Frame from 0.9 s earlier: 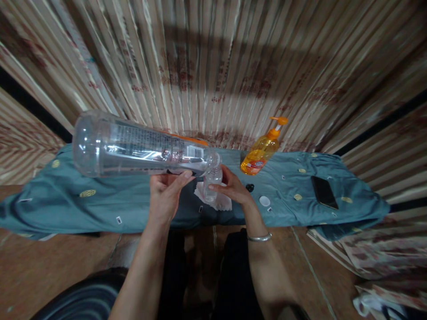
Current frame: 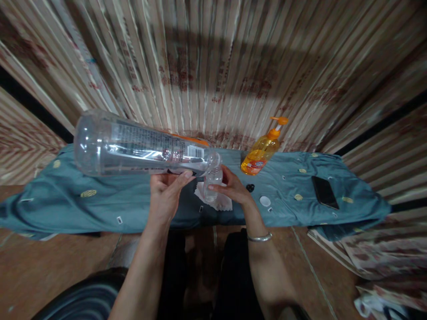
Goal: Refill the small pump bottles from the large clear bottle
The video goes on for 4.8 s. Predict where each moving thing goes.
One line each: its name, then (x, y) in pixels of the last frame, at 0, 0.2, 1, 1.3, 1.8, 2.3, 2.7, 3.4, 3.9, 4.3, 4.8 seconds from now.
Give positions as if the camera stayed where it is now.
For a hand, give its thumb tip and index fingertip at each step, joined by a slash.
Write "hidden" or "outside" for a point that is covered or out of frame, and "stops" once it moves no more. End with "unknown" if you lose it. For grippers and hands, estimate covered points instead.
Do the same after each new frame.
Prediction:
left hand: (198, 170)/(178, 153) (197, 170)/(177, 153) (197, 168)/(179, 153) (195, 168)/(180, 157) (191, 170)/(173, 157) (192, 170)/(175, 161) (192, 170)/(172, 161) (192, 169)/(170, 165) (190, 170)/(171, 161) (191, 170)/(172, 159) (193, 169)/(177, 157)

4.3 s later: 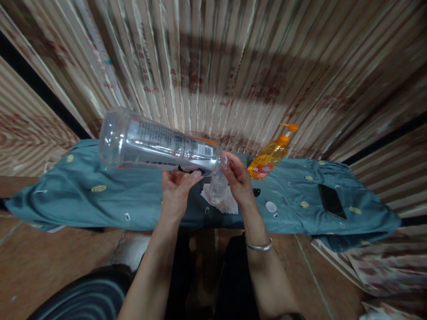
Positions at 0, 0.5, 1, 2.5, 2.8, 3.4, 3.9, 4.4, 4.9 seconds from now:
large clear plastic bottle: (159, 147) (159, 151) (159, 151) (165, 163) stops
left hand: (204, 171)/(184, 159) (206, 170)/(189, 157) (204, 170)/(190, 157) (195, 176)/(191, 180) (194, 175)/(188, 175) (196, 175)/(186, 166) (197, 174)/(188, 165) (197, 174)/(188, 167) (195, 176)/(188, 171)
right hand: (222, 165)/(219, 154) (222, 167)/(220, 153) (231, 172)/(229, 161) (207, 194)/(217, 180) (206, 195)/(217, 178) (213, 193)/(235, 164) (210, 193)/(226, 163) (212, 193)/(230, 166) (234, 180)/(235, 167)

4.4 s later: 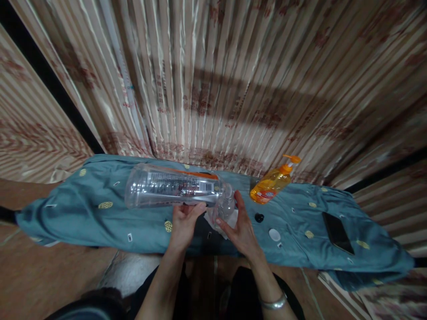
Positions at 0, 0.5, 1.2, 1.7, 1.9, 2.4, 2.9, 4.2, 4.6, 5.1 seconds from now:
large clear plastic bottle: (177, 188) (175, 188) (175, 188) (175, 189) (174, 188) (174, 189) (173, 190) (170, 190) (169, 190) (165, 190)
left hand: (205, 200)/(196, 190) (204, 201)/(196, 193) (204, 201)/(193, 188) (204, 201)/(196, 189) (204, 201)/(197, 190) (204, 201)/(196, 198) (203, 201)/(198, 196) (203, 201)/(200, 204) (203, 201)/(200, 205) (203, 203)/(196, 193)
right hand: (217, 218)/(236, 190) (239, 206)/(240, 191) (241, 206)/(238, 202) (223, 226)/(232, 194) (220, 225)/(231, 192) (218, 226)/(227, 197) (215, 226)/(224, 200) (214, 223)/(226, 195) stops

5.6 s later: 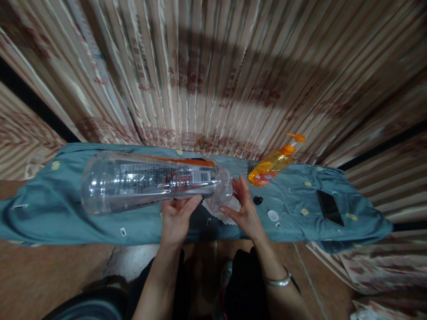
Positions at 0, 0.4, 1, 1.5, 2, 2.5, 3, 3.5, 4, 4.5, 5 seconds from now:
large clear plastic bottle: (153, 180) (155, 181) (155, 181) (157, 181) (159, 181) (158, 182) (159, 182) (158, 183) (156, 184) (158, 185) (161, 187)
left hand: (201, 193)/(193, 187) (201, 193)/(192, 185) (201, 193)/(191, 184) (201, 194)/(189, 184) (201, 194)/(189, 190) (201, 194)/(190, 189) (201, 194)/(190, 187) (202, 194)/(191, 193) (202, 195)/(192, 198) (203, 195)/(193, 197) (205, 196)/(193, 200)
right hand: (217, 207)/(238, 175) (215, 207)/(235, 175) (214, 207)/(231, 177) (213, 207)/(230, 178) (214, 206)/(228, 179) (213, 206)/(228, 179) (212, 205)/(228, 179) (214, 202)/(240, 175) (212, 203)/(238, 175) (211, 201)/(229, 177) (212, 201)/(227, 179)

